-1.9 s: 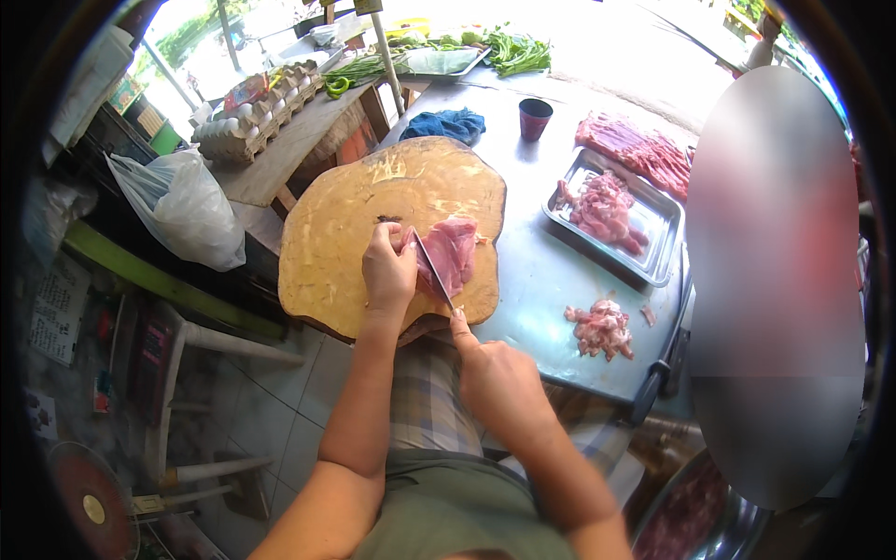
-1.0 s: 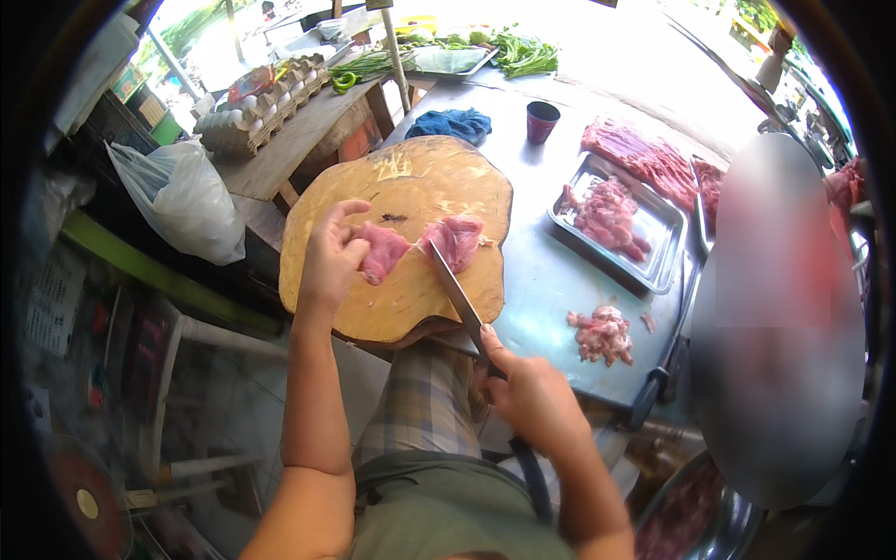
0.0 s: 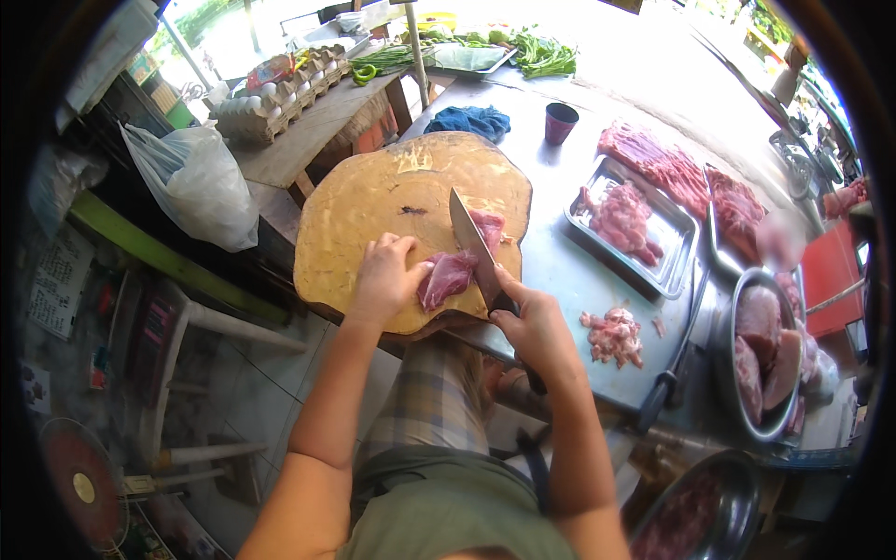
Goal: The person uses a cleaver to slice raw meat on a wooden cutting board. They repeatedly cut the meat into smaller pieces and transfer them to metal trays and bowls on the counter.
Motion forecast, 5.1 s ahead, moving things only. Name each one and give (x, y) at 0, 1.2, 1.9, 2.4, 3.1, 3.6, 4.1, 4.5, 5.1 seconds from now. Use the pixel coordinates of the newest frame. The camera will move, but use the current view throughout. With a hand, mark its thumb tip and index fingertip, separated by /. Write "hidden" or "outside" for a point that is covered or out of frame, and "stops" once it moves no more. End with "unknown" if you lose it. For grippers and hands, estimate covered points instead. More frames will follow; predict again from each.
large knife with black handle: (487, 277) (463, 324) (441, 318) (458, 338) (452, 340) (486, 341) (422, 311) (439, 308) (448, 283)
lean pork slice: (447, 277) (430, 277) (432, 268) (453, 273) (438, 286) (421, 295) (427, 285) stops
left hand: (419, 258)/(411, 242) (403, 256)/(375, 223) (402, 259)/(380, 223) (441, 268)/(400, 228) (398, 285)/(389, 279) (385, 290)/(386, 276) (405, 299)/(401, 298) (402, 298)/(401, 292) (404, 292)/(399, 287)
right hand: (496, 311)/(496, 264) (477, 372)/(474, 311) (453, 346)/(449, 291) (466, 364)/(467, 314) (477, 397)/(475, 335) (505, 412)/(510, 353) (457, 390)/(446, 336) (470, 389)/(462, 334) (470, 361)/(466, 306)

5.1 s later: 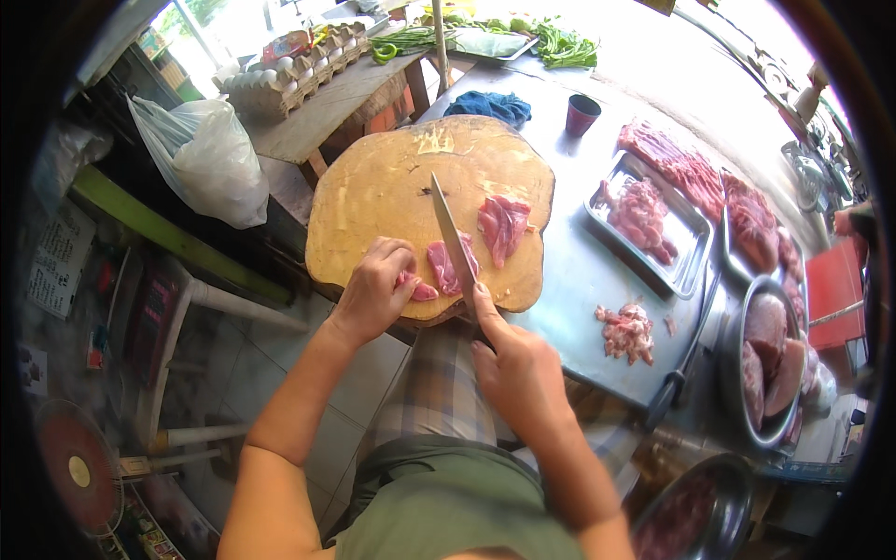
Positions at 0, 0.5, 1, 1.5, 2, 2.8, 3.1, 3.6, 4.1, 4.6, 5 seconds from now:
large knife with black handle: (462, 266) (443, 249) (501, 287) (528, 299) (465, 279) (547, 310) (542, 302) (644, 344) (667, 357) (590, 337) (594, 341)
chunk of raw pork: (503, 227) (503, 227) (503, 227) (496, 224) (497, 224) (497, 224) (497, 224) (497, 224) (497, 224) (519, 213) (499, 242)
lean pork slice: (447, 266) (460, 252) (460, 260) (410, 290) (410, 290) (430, 274) (495, 242) (650, 125) hidden hidden hidden
left hand: (416, 274)/(411, 268) (441, 272)/(435, 270) (429, 260)/(439, 242) (469, 225)/(454, 225) (427, 253)/(426, 242) (426, 299)/(406, 237) (471, 253)/(475, 223) (542, 120)/(540, 94) (590, 212)/(590, 213) (523, 228)/(521, 218) (485, 209)/(476, 204)
right hand: (480, 347)/(480, 290) (464, 319)/(459, 266) (516, 367)/(521, 306) (533, 371)/(545, 314) (492, 355)/(488, 299) (547, 377)/(562, 320) (542, 374)/(565, 317) (625, 393)/(650, 358) (648, 403)/(674, 366) (583, 388)/(606, 340) (584, 389)/(610, 340)

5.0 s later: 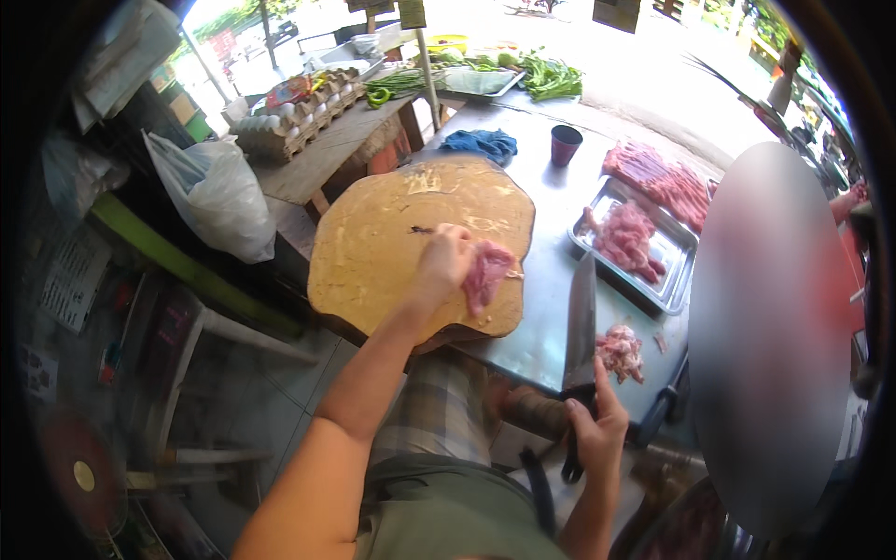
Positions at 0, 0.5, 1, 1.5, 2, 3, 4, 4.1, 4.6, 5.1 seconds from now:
large knife with black handle: (578, 361) (505, 336) (500, 279) (502, 283) (495, 276) (505, 361) (484, 281) (482, 269) (481, 260) (495, 310)
chunk of raw pork: (487, 273) (486, 270) (484, 255) (491, 247) (491, 247) (495, 264) (498, 257) (497, 252) (498, 256) (494, 259)
left hand: (473, 243)/(465, 238) (501, 258)/(471, 219) (495, 259)/(466, 221) (495, 258)/(467, 220) (483, 261)/(460, 222) (483, 263)/(467, 227) (463, 260)/(459, 256) (463, 255)/(458, 252) (470, 267)/(464, 262) (457, 262)/(462, 260)
right hand: (571, 408)/(595, 360) (502, 380)/(523, 334) (500, 309)/(513, 268) (502, 311)/(507, 273) (502, 308)/(504, 264) (517, 416)/(525, 369) (485, 326)/(496, 285) (485, 308)/(496, 267) (487, 308)/(494, 268) (512, 374)/(514, 325)

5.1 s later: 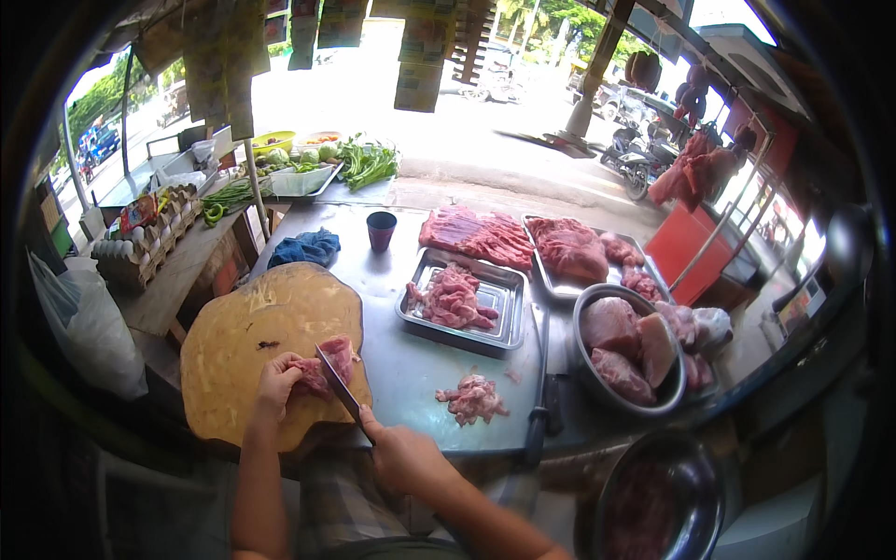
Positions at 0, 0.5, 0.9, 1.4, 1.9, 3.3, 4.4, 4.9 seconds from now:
large knife with black handle: (349, 400) (345, 387) (345, 404) (314, 401) (280, 393) (450, 459) (363, 354) (364, 386)
fat-edged pork slice: (308, 375) (273, 334) (279, 393) (277, 388) (279, 387) hidden hidden hidden
left hand: (306, 366)/(310, 363) (278, 343)/(281, 344) (263, 433)/(266, 416) (285, 421)/(283, 412) (290, 412)/(288, 397) (399, 245)/(389, 235) (348, 333)/(309, 313) (349, 343)/(314, 315)
right hand: (384, 449)/(370, 408) (374, 431)/(363, 390) (383, 441)/(361, 400) (376, 404)/(337, 396) (336, 402)/(301, 388) (468, 498)/(472, 466) (366, 374)/(370, 341) (371, 413)/(372, 377)

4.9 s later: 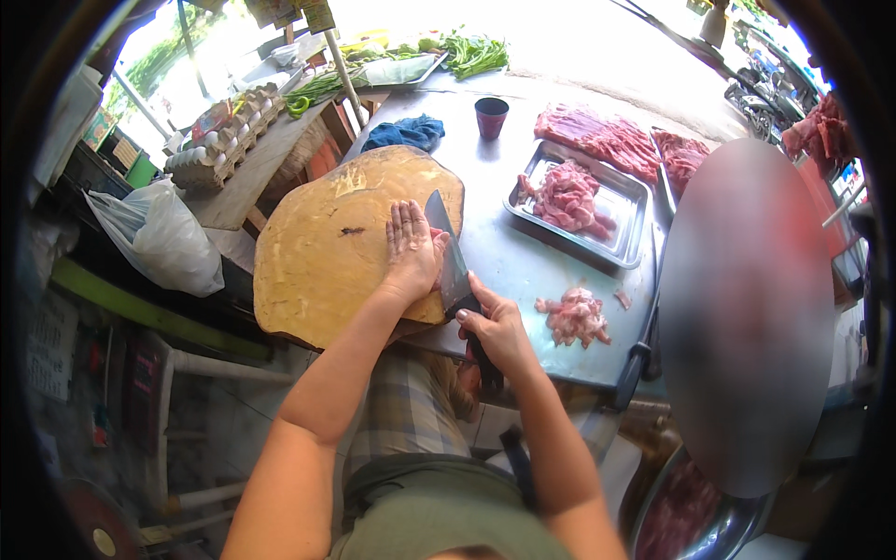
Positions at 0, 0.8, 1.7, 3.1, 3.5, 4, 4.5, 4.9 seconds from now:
large knife with black handle: (455, 283) (444, 305) (496, 310) (430, 264) (444, 297) (431, 277) (421, 302) (370, 300)
chunk of raw pork: (438, 249) hidden (418, 259) (425, 261) (425, 257) (425, 248) stops
narrow fatty pork strip: hidden hidden hidden hidden hidden (394, 261) (355, 283) (372, 273)
right hand: (458, 315)/(467, 274) (452, 329)/(459, 283) (507, 364)/(513, 311) (457, 306)/(445, 268) (474, 348)/(462, 305) (462, 329)/(451, 287) (463, 357)/(444, 309) (417, 352)/(395, 310)

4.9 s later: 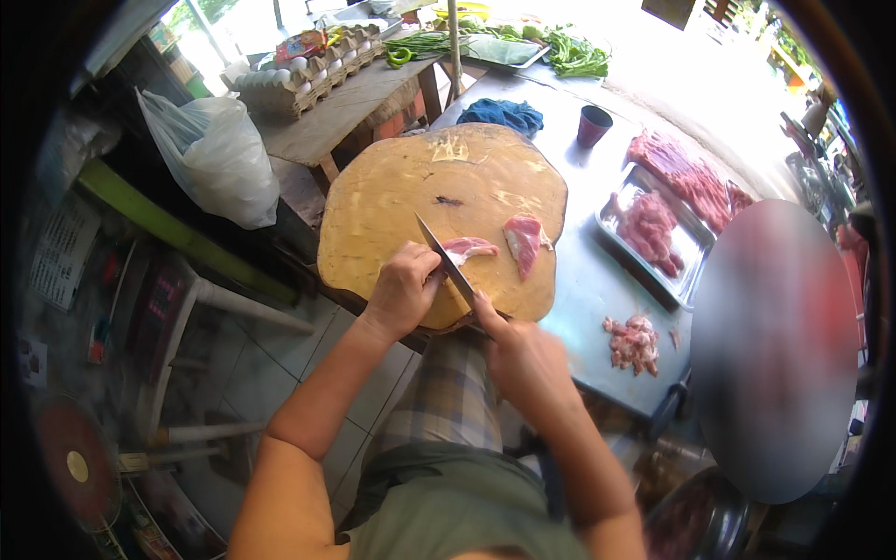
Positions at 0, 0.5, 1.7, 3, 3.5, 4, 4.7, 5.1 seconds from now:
large knife with black handle: (459, 280) (489, 282) (603, 391) (595, 382) (594, 376) (541, 271) (537, 318) (539, 278)
chunk of raw pork: (524, 242) (524, 242) (517, 241) (536, 237) (509, 250) (516, 251) (514, 257) (509, 253)
left hand: (441, 272)/(438, 268) (451, 256)/(447, 251) (485, 231)/(493, 222) (543, 239)/(543, 230) (476, 220)/(466, 207) (531, 229)/(492, 189) (528, 241)/(497, 192) (522, 240)/(492, 191)
right hand: (497, 345)/(482, 297) (522, 345)/(513, 298) (590, 437)/(613, 400) (582, 430)/(604, 393) (582, 414)/(604, 377) (534, 290)/(552, 257) (539, 352)/(547, 311) (552, 306)/(548, 269)

